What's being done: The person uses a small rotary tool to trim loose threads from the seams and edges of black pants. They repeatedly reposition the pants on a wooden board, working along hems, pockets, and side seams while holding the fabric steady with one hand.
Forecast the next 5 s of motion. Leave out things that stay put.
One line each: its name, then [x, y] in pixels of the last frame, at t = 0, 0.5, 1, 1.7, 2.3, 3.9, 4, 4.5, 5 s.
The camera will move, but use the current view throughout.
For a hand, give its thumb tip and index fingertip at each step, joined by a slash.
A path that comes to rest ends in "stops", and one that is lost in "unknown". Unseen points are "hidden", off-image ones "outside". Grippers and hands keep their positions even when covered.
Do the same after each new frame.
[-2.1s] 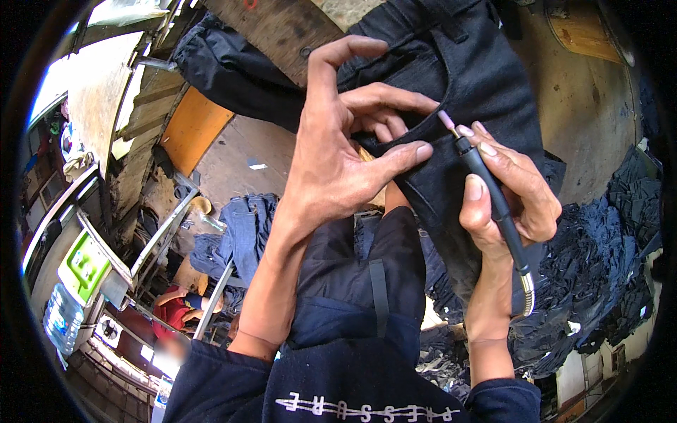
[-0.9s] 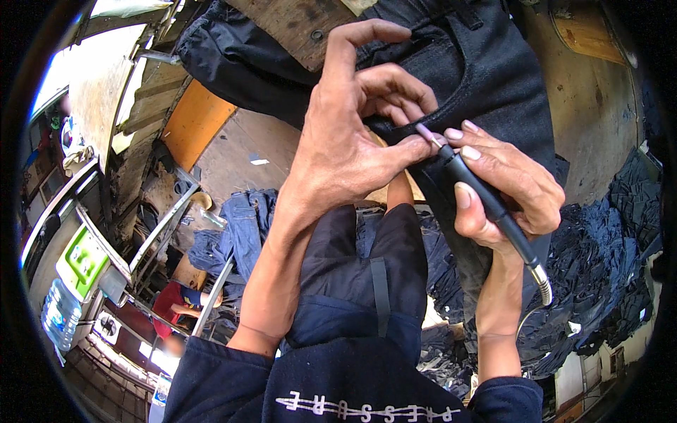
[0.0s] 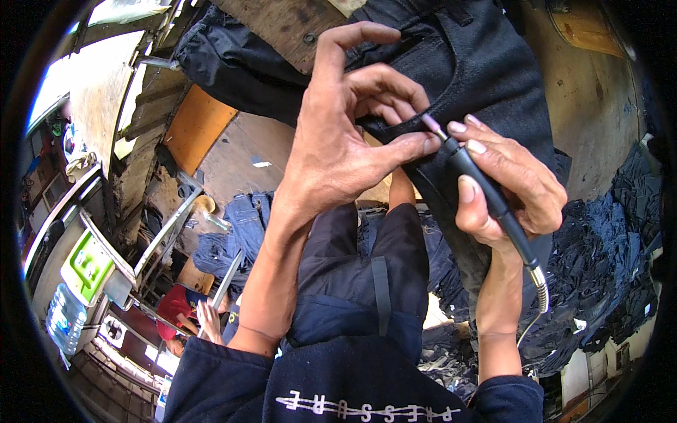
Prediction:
black rotary tool with pink tip: [489, 195] [551, 241] [547, 247] [552, 214] [566, 202] [568, 233] [571, 235] [556, 242] [567, 269]
plain black pants: [492, 95] [500, 139] [496, 171] [471, 124] [472, 169] [461, 139] [464, 142] [470, 137] [471, 143]
left hand: [430, 148]/[388, 32] [433, 86]/outside [464, 109]/[430, 38] [334, 54]/[279, 67] [472, 213]/[424, 209] [475, 241]/[418, 202] [472, 241]/[420, 201] [457, 234]/[437, 221] [454, 236]/[439, 217]
right hand: [470, 173]/[491, 135] [550, 210]/[560, 209] [546, 217]/[555, 217] [544, 174]/[561, 175] [545, 182]/[545, 175] [540, 212]/[560, 198] [544, 220]/[564, 204] [552, 212]/[562, 216] [569, 237]/[571, 224]

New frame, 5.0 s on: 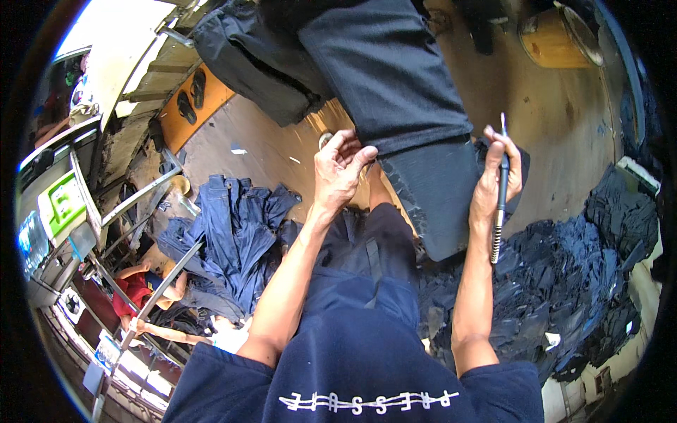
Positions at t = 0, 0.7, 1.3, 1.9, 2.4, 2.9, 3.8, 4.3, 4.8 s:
black rotary tool with pink tip: [502, 185] [403, 201] [401, 201] [404, 201] [409, 200] [417, 200] [403, 203] [417, 201] [432, 200]
plain black pants: [381, 69] [396, 101] [400, 104] [401, 104] [398, 104] [396, 103] [399, 101] [397, 102] [396, 96]
left hand: [373, 149]/[362, 136] [377, 156]/[363, 135] [377, 154]/[363, 133] [376, 156]/[364, 133] [375, 156]/[364, 135] [374, 156]/[362, 134] [375, 157]/[365, 151] [372, 155]/[362, 146] [367, 148]/[361, 139]
right hand: [492, 144]/[493, 136] [398, 190]/[399, 171] [395, 189]/[396, 171] [400, 188]/[401, 171] [404, 185]/[408, 166] [413, 186]/[418, 166] [397, 188]/[399, 172] [411, 186]/[417, 166] [424, 184]/[430, 166]

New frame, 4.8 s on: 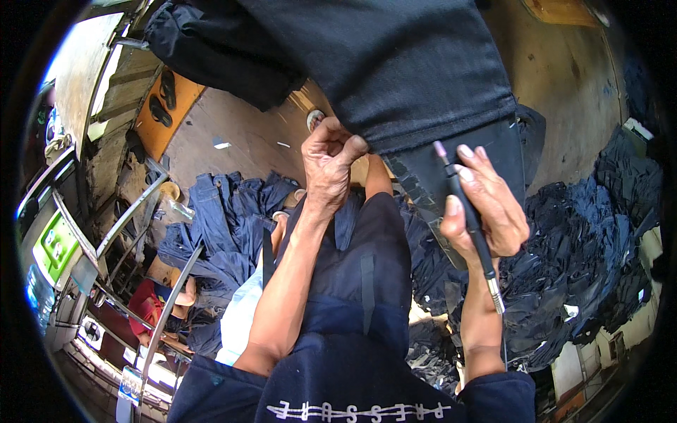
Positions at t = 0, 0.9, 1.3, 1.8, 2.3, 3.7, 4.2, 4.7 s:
black rotary tool with pink tip: [469, 217] [475, 210] [481, 208] [460, 211] [464, 210] [490, 206] [498, 201] [501, 199]
left hand: [364, 135]/[354, 123] [364, 139]/[353, 128] [362, 140]/[354, 127] [364, 142]/[356, 123] [359, 143]/[351, 125] [354, 137]/[349, 120] stops
right hand: [455, 190]/[465, 165] [465, 187]/[474, 160] [471, 186]/[482, 158] [446, 192]/[454, 168] [449, 191]/[458, 166] [477, 182]/[486, 157] [488, 179]/[498, 152] [492, 176]/[504, 150]

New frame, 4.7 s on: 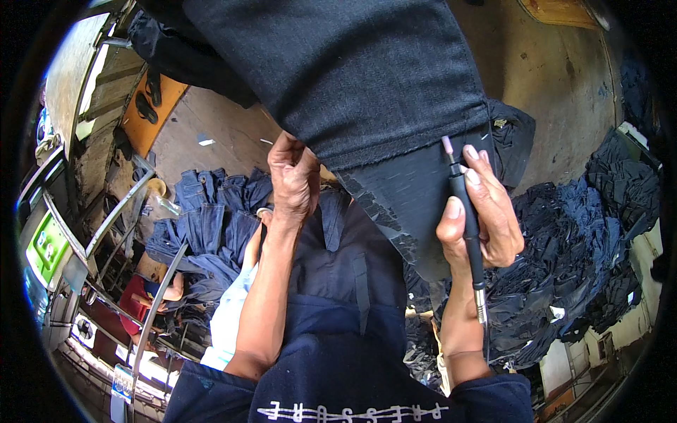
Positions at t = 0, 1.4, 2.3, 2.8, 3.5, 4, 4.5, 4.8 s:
black rotary tool with pink tip: [467, 219] [501, 222] [479, 217] [469, 218] [487, 215] [494, 154] [501, 229] [491, 220]
plain black pants: [354, 63] [355, 10] [404, 60] [383, 67] [395, 66] outside [326, 9] [351, 47]
left hand: [311, 149]/[310, 127] [343, 154]/[304, 131] [331, 156]/[311, 130] [333, 157]/[312, 129] [335, 159]/[315, 132] [247, 59]/[222, 49] [246, 81]/[249, 65] outside
right hand: [458, 192]/[473, 164] [498, 202]/[527, 162] [462, 182]/[481, 163] [452, 190]/[467, 169] [478, 184]/[503, 162] [466, 106]/[497, 98] [496, 188]/[510, 187] [496, 205]/[507, 203]

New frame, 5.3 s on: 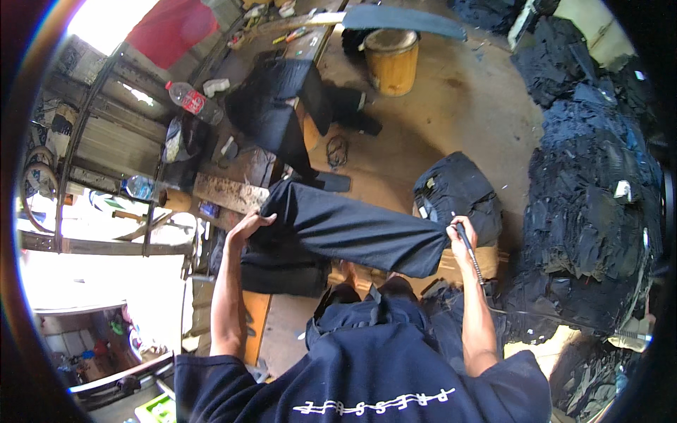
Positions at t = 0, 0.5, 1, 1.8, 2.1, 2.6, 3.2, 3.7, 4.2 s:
black rotary tool with pink tip: [464, 239] [513, 264] [559, 278] [470, 274] [476, 270] [445, 289] [474, 283] [471, 229] [477, 235]
plain black pants: [344, 231] [381, 238] [433, 252] [335, 256] [329, 274] [287, 250] [269, 254] stops
left hand: [269, 214]/[267, 217] [313, 231]/[306, 225] [376, 215]/[370, 219] [345, 290]/[340, 285] [316, 308]/[314, 301] [199, 269]/[189, 260] [330, 287]/[332, 278] [414, 201]/[424, 173] [441, 195]/[452, 190]
right hand: [449, 224]/[452, 220] [506, 242]/[511, 241] [563, 255]/[568, 253] [459, 259]/[463, 256] [461, 255]/[465, 251] [428, 273]/[435, 270] [465, 263]/[470, 262] [455, 218]/[466, 213] [459, 225]/[477, 219]

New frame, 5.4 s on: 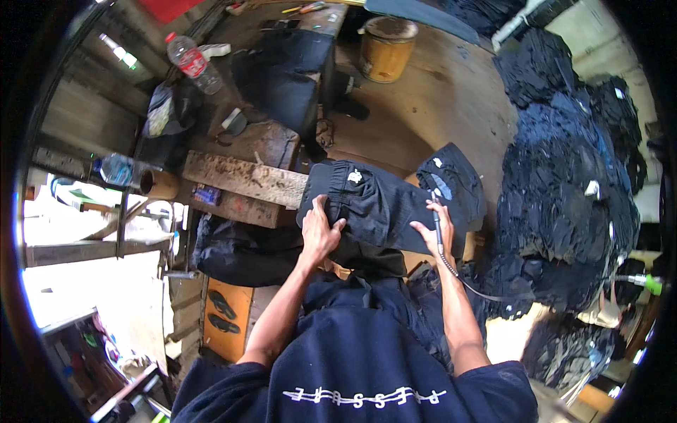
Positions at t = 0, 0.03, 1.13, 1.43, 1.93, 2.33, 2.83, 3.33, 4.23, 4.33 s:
black rotary tool with pink tip: [437, 222] [432, 221] [410, 196] [371, 203] [366, 205] [366, 204] [368, 203] [369, 203] stops
black pants with white logo: [379, 206] [374, 207] [363, 203] [364, 193] [359, 194] [360, 191] stops
left hand: [344, 223]/[323, 197] [338, 220]/[318, 195] [348, 195]/[332, 177] [346, 198]/[328, 176] [346, 199]/[326, 178] stops
right hand: [413, 222]/[429, 206] [407, 220]/[424, 204] [401, 188]/[401, 172] [356, 199]/[355, 187] [355, 204]/[351, 193] [357, 202]/[352, 191] [358, 202]/[354, 189] [360, 201]/[356, 189] stops

